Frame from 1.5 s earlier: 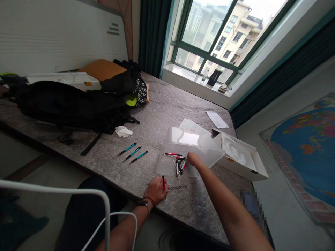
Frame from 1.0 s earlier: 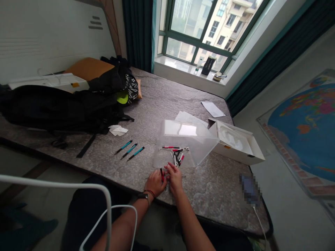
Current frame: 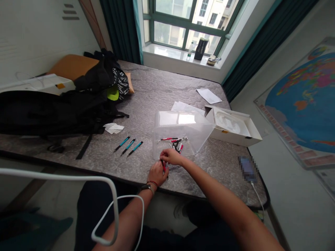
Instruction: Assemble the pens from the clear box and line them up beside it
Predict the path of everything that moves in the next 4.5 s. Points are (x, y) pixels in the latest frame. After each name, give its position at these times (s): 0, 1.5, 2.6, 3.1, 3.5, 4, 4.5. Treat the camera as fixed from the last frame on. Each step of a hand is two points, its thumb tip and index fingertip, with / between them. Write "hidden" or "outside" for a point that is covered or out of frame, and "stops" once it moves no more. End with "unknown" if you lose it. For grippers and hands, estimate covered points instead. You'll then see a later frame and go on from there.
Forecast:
red and black pen: (163, 166) (165, 165) (172, 216) (170, 215) (172, 223) (154, 189) (134, 158)
right hand: (161, 159)/(160, 160) (164, 156)/(166, 158) (181, 200)/(181, 205) (181, 208)/(178, 208) (183, 210)/(185, 217) (184, 179)/(180, 184) (195, 169)/(197, 163)

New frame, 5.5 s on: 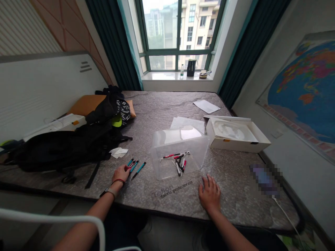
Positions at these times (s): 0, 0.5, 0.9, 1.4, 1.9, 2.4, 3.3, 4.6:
red pen barrel: (184, 165) (184, 165) (184, 165) (184, 165) (185, 169) (173, 182) (173, 192) hidden
left hand: (130, 168)/(129, 169) (159, 177)/(153, 172) (154, 171)/(150, 167) (175, 174)/(176, 169) (183, 172)/(179, 172) (174, 185)/(170, 187) (172, 194)/(172, 195) (176, 169)/(172, 168)

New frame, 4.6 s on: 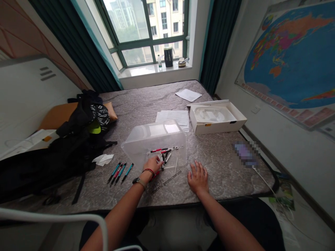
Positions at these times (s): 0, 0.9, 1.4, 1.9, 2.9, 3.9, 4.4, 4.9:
left hand: (163, 162)/(159, 163) (156, 162)/(154, 165) (160, 167)/(161, 166) (163, 165)/(163, 166) (171, 154)/(170, 155) (169, 150)/(169, 149) (173, 149)/(172, 150) (173, 149)/(173, 150)

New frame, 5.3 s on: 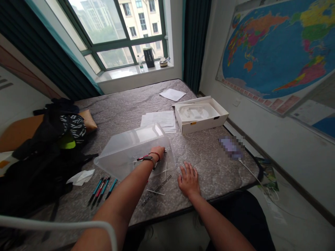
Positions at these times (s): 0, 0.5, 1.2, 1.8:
left hand: (163, 154)/(163, 153) (165, 155)/(164, 154) (146, 179)/(147, 178) (150, 180)/(149, 178)

